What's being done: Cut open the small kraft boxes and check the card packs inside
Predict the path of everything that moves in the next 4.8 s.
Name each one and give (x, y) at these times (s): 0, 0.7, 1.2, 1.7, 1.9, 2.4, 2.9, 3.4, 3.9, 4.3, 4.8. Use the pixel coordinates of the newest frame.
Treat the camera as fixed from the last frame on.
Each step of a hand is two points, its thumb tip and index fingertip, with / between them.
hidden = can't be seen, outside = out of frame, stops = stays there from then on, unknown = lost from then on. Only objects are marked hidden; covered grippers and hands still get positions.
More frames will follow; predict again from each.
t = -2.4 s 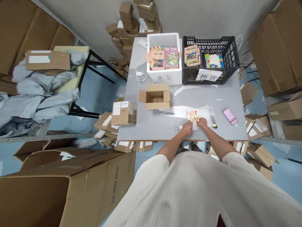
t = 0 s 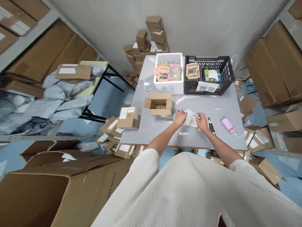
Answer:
colorful yellow card pack: (204, 127) (204, 127) (204, 127) (204, 127) (204, 127) (203, 124) (202, 124) (201, 124) (195, 124) (193, 122) (192, 121)
translucent bubble wrap sleeve: (190, 118) (166, 102) (163, 106) (158, 105) (154, 106) stops
left hand: (184, 117)/(187, 116) (163, 109)/(166, 106) (158, 110)/(161, 110) (162, 107)/(164, 104) (168, 107)/(171, 105) (192, 125)/(195, 122) (198, 135)/(201, 130) (195, 124)/(198, 119) (191, 125)/(192, 126) (190, 123)/(191, 123) (189, 119)/(188, 121)
right hand: (197, 118)/(196, 114) (168, 107)/(165, 106) (166, 113)/(163, 110) (169, 113)/(165, 110) (175, 113)/(172, 110) (204, 128)/(203, 125) (205, 131)/(204, 127) (204, 123)/(201, 121) (198, 125)/(199, 124) (197, 124)/(196, 123) (196, 123)/(195, 120)

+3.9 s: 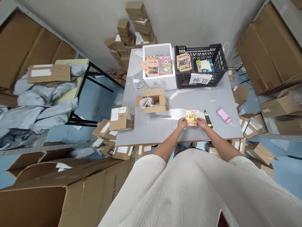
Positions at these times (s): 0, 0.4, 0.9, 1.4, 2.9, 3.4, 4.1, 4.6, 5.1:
colorful yellow card pack: (192, 118) (189, 116) (187, 116) (187, 114) (169, 100) (162, 77) (161, 65) stops
translucent bubble wrap sleeve: (147, 102) (147, 102) (147, 102) (147, 102) (147, 102) (147, 102) (147, 102) (153, 103) (151, 106)
left hand: (187, 119)/(188, 120) (187, 117)/(187, 117) (184, 113)/(184, 116) (185, 114)/(184, 115) (168, 108)/(168, 104) (160, 86)/(159, 82) (161, 86)/(161, 83) (142, 97)/(141, 92) (151, 108)/(150, 106)
right hand: (194, 119)/(195, 118) (194, 118)/(192, 117) (192, 117)/(191, 114) (191, 115)/(191, 115) (175, 105)/(179, 105) (167, 83)/(171, 83) (167, 85)/(167, 83) (166, 97)/(167, 96) (163, 105)/(165, 105)

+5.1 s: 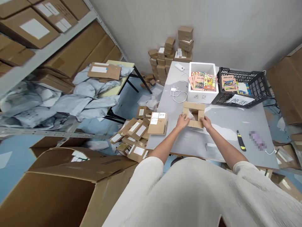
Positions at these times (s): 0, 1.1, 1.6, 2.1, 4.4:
open small kraft box: (193, 115) (135, 130) (142, 131) (142, 131) hidden
taped kraft box with white labels: (158, 124) (159, 124) (161, 122) (170, 118) (217, 131)
left hand: (189, 118)/(187, 115) (138, 135)/(132, 130) (154, 130)/(152, 124) (167, 129)/(165, 122) (213, 124)/(210, 118)
right hand: (201, 117)/(200, 117) (151, 117)/(152, 114) (165, 126)/(166, 124) (172, 128)/(174, 126) (226, 133)/(228, 129)

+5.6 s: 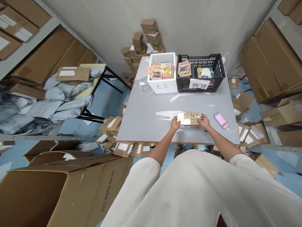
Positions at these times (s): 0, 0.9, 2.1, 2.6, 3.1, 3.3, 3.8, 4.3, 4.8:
taped kraft box with white labels: (189, 119) (189, 122) (190, 119) (190, 119) (189, 116) (183, 114) (187, 112) (190, 114) (181, 112)
left hand: (180, 121)/(178, 116) (180, 121)/(178, 118) (181, 117)/(178, 114) (181, 117)/(179, 114) (185, 116)/(185, 112) (183, 115)/(181, 111) (180, 114)/(181, 110) (189, 119)/(195, 115) (186, 115)/(184, 110)

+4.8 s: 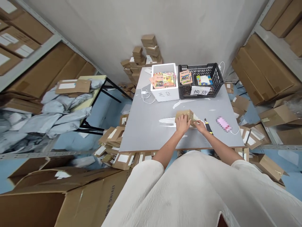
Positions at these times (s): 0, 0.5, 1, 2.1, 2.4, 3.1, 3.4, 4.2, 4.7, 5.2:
taped kraft box with white labels: (184, 117) (185, 121) (192, 123) stops
black and yellow utility knife: (208, 127) (208, 127) (208, 127) (213, 124) (209, 116) (183, 123) (182, 123) (198, 122) (212, 123) (219, 123)
left hand: (190, 120)/(188, 115) (178, 124)/(178, 119) (184, 127)/(185, 122) (186, 133)/(188, 126) (186, 133)/(189, 125) (188, 133)/(191, 126) (188, 133)/(191, 126) (188, 132)/(190, 124) (188, 132)/(190, 126) (198, 130)/(198, 124)
right hand: (194, 122)/(195, 122) (192, 124)/(193, 121) (204, 127)/(203, 124) (209, 128)/(211, 126) (207, 118)/(207, 118) (193, 122)/(193, 122) (193, 122)/(193, 122) (204, 122)/(205, 123) (213, 125)/(214, 125) (213, 126)/(216, 128)

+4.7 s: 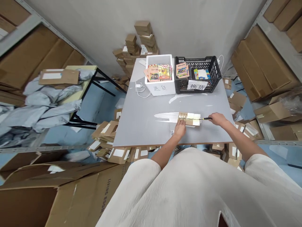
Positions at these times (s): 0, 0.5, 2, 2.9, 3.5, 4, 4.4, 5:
black and yellow utility knife: (207, 119) (208, 120) (202, 123) (204, 122) (208, 118) (191, 116) (193, 121) (198, 118)
left hand: (184, 128)/(186, 121) (194, 126)/(194, 119) (187, 120)/(190, 113) (188, 120)/(190, 114) (189, 121)/(191, 114) (185, 126)/(184, 120) (185, 119)/(181, 114) (185, 130)/(191, 119)
right hand: (208, 121)/(210, 121) (209, 122)/(211, 124) (204, 125)/(201, 122) (205, 124)/(202, 120) (210, 121)/(208, 116) (193, 118)/(192, 116) (193, 123)/(194, 122) (198, 119)/(198, 120)

